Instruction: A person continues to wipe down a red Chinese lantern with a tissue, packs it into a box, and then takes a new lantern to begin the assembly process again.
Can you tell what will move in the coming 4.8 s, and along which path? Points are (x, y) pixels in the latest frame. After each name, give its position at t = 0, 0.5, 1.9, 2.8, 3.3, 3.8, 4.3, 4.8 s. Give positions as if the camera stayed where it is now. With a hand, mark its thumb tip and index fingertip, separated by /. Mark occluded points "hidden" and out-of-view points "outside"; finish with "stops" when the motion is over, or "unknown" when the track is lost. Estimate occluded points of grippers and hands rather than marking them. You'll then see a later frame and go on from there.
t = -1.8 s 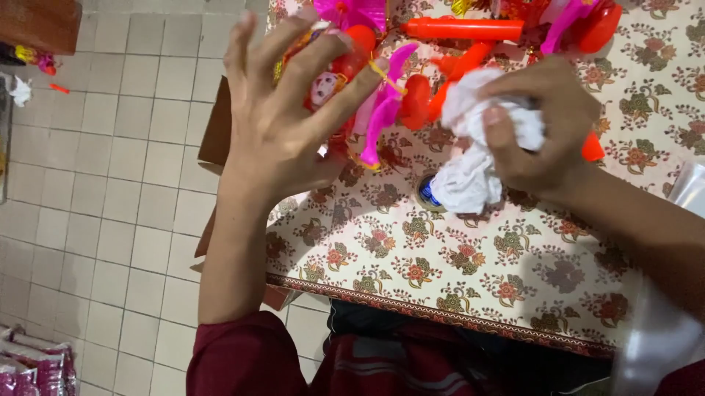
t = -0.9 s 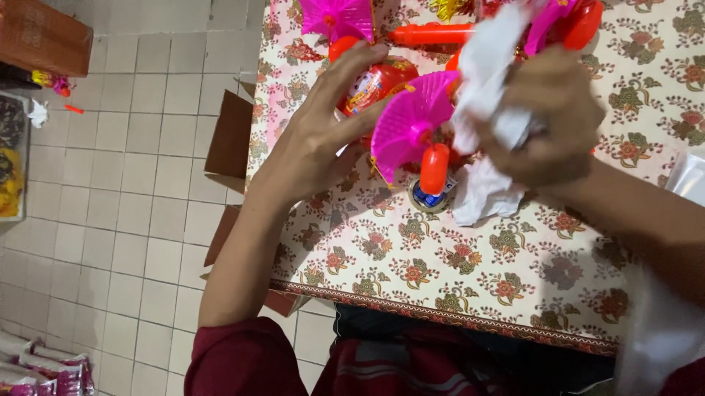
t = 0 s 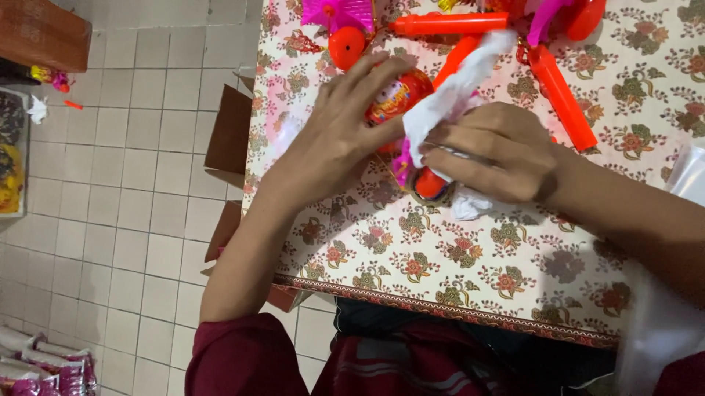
red lantern with pink roof and yellow fringe: (401, 103) (388, 85) (355, 50) (345, 48) (330, 42) (321, 42) (384, 64) (352, 64)
white wiping tissue: (446, 105) (454, 81) (399, 98) (429, 137) (433, 138) (425, 117) (447, 89) (447, 89)
orange lantern handle tube: hidden hidden (370, 126) (394, 105) (410, 92) (350, 137) (396, 152) (367, 153)
orange handle cap on a cord: hidden hidden (355, 115) (351, 89) (344, 80) (302, 103) (359, 131) (321, 133)
left hand: (373, 127)/(394, 129) (399, 103)/(417, 84) (335, 84)/(346, 83) (317, 78)/(332, 87) (303, 69)/(312, 57) (267, 65)/(300, 31) (345, 90)/(367, 52) (315, 98)/(332, 70)
right hand: (435, 156)/(429, 153) (457, 124)/(455, 113) (397, 158)/(396, 135) (433, 120)/(434, 134) (450, 74)/(457, 110) (455, 92)/(446, 77) (455, 92)/(456, 121) (439, 129)/(417, 123)

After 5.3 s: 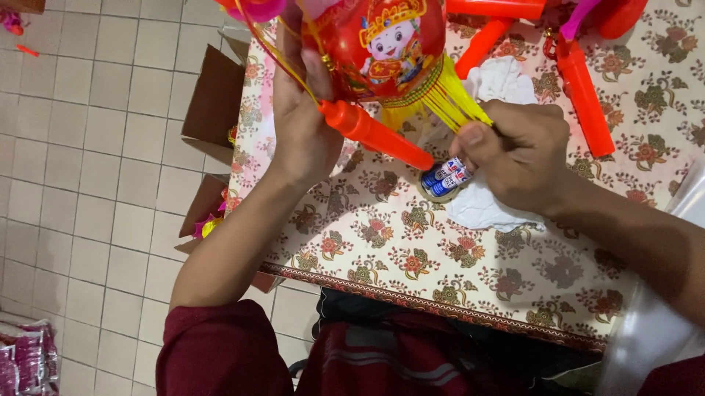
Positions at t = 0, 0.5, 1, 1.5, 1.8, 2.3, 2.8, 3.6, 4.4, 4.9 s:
red lantern with pink roof and yellow fringe: (380, 44) (444, 68) (378, 39) (434, 55) (377, 40) (422, 78) (385, 60) (381, 36) (389, 40) (433, 95)
orange lantern handle tube: (394, 145) (385, 160) (369, 125) (404, 160) (365, 121) (392, 161) (363, 145) (363, 135) (366, 120) (373, 153)
orange handle cap on a cord: (339, 114) (365, 164) (325, 114) (374, 151) (330, 114) (350, 147) (320, 130) (321, 120) (328, 103) (369, 123)
left hand: (311, 57)/(299, 0) (400, 121)/(391, 89) (323, 50)/outside (406, 96)/(397, 73) (321, 50)/(329, 0) (371, 96)/(377, 56) (281, 93)/(350, 42) (296, 55)/(334, 14) (309, 35)/(358, 25) (321, 49)/(412, 66)
right hand: (473, 134)/(460, 150) (452, 154)/(473, 152) (455, 147)/(443, 157) (457, 141)/(467, 158) (455, 155)/(435, 153) (460, 114)/(488, 136) (449, 137)/(463, 111) (458, 142)/(471, 136) (483, 162)/(486, 176) (461, 107)/(499, 52)

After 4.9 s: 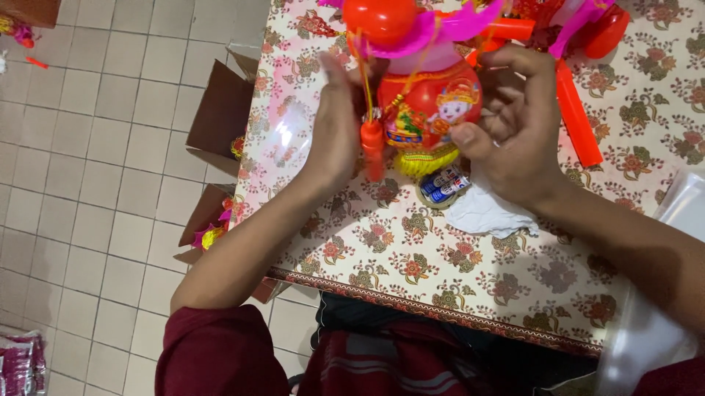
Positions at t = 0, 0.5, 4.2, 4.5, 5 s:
red lantern with pink roof and yellow fringe: (430, 105) (432, 62) (213, 174) (338, 95) (327, 122)
orange lantern handle tube: (374, 157) (304, 140) (377, 216) (527, 135) (660, 188)
orange handle cap on a cord: (371, 130) (307, 55) hidden hidden hidden
left hand: (329, 62)/(411, 79) (318, 115)/outside (149, 169)/(185, 139) (336, 99)/(302, 27) (340, 121)/(303, 66)
right hand: (455, 116)/(489, 67) (482, 77)/(519, 32) (371, 138)/(356, 140) (544, 42)/(545, 43) (540, 167)/(503, 126)

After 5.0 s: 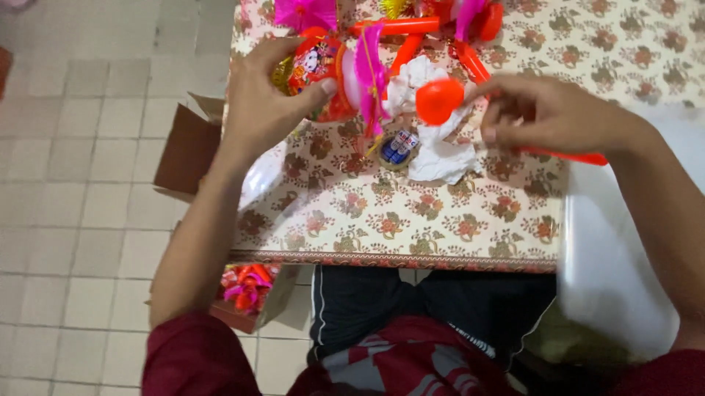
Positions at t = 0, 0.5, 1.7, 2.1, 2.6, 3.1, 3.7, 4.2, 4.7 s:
red lantern with pink roof and yellow fringe: (325, 77) (364, 73) (386, 34) stops
orange lantern handle tube: (567, 154) (579, 103) (470, 142) (486, 132) (497, 132) (487, 119) (484, 120) (498, 128) (483, 127)
orange handle cap on a cord: hidden (552, 84) hidden (444, 124) (443, 117) (441, 109) (444, 110) (435, 110) (438, 99)
left hand: (334, 81)/(304, 40) (381, 77)/(330, 74) (459, 134)/(450, 117) (459, 108)/(456, 107) (467, 132)/(446, 108) (463, 110)/(445, 99) (466, 111)/(448, 97) (453, 111)/(444, 95) (465, 128)/(457, 100)
right hand: (486, 138)/(460, 108) (566, 104)/(558, 95) (463, 160)/(471, 134) (503, 151)/(491, 114) (486, 149)/(492, 141) (484, 130)/(487, 122) (477, 134)/(481, 117) (491, 132)/(510, 123) (490, 128)/(490, 141)

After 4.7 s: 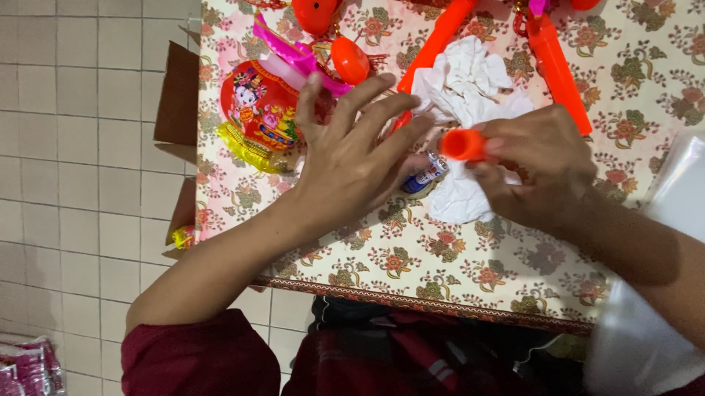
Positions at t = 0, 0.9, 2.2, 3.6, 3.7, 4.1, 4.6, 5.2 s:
white wiping tissue: (469, 84) (469, 84) (469, 84) (469, 84) (443, 91) (475, 147) (498, 72) (492, 63)
orange lantern handle tube: (468, 145) (414, 171) (409, 166) (376, 174) (380, 174) (361, 188) (345, 152) (396, 148)
orange handle cap on a cord: (401, 121) (396, 132) (396, 132) (396, 132) (396, 132) (396, 132) (396, 132) (417, 148)
blue and white AA battery: (420, 174) hidden hidden (386, 179) (389, 180) (369, 197) (346, 151) (409, 143)
left hand: (440, 158)/(426, 120) (417, 189)/(428, 163) (409, 151)/(432, 146) (400, 207)/(394, 167) (409, 202)/(394, 169) (375, 211)/(377, 185) (333, 165)/(370, 162) (407, 155)/(399, 146)
right hand: (477, 149)/(480, 162) (425, 173)/(431, 160) (449, 167)/(446, 162) (435, 180)/(430, 113) (432, 180)/(427, 114) (510, 127)/(494, 118) (437, 192)/(402, 145) (443, 153)/(420, 136)

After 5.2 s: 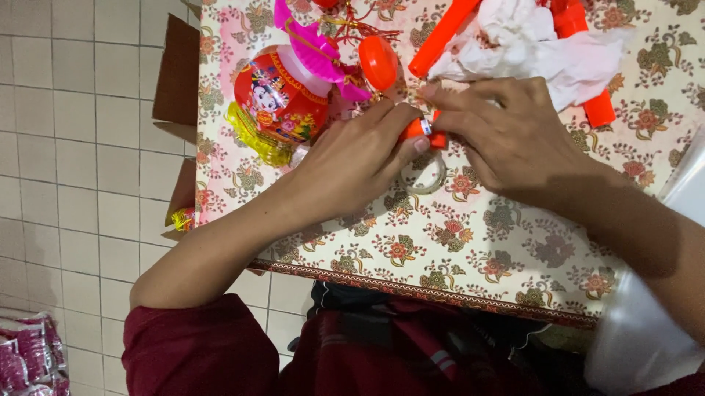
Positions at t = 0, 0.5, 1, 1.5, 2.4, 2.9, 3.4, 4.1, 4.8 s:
orange lantern handle tube: (412, 132) (422, 137) (424, 145) (417, 145) (413, 129) (422, 132) (419, 134) (408, 130) (413, 133)
orange handle cap on a cord: (438, 132) (448, 140) (467, 135) (447, 149) (439, 124) (456, 124) (467, 122) (475, 112) (495, 105)
blue and white AA battery: (425, 128) (438, 134) (440, 144) hidden hidden hidden hidden hidden hidden
left hand: (425, 140)/(415, 131) (432, 150)/(441, 108) (434, 159)/(436, 134) (425, 161)/(419, 136) (404, 142)/(424, 104) (417, 150)/(428, 110) (426, 151)/(422, 113) (421, 155)/(416, 107) (424, 152)/(422, 117)
right hand: (459, 140)/(435, 121) (449, 152)/(446, 126) (473, 133)/(477, 137) (440, 159)/(444, 146) (439, 137)/(446, 127) (443, 142)/(448, 127) (451, 141)/(453, 124) (457, 131)/(467, 118) (466, 130)/(475, 115)

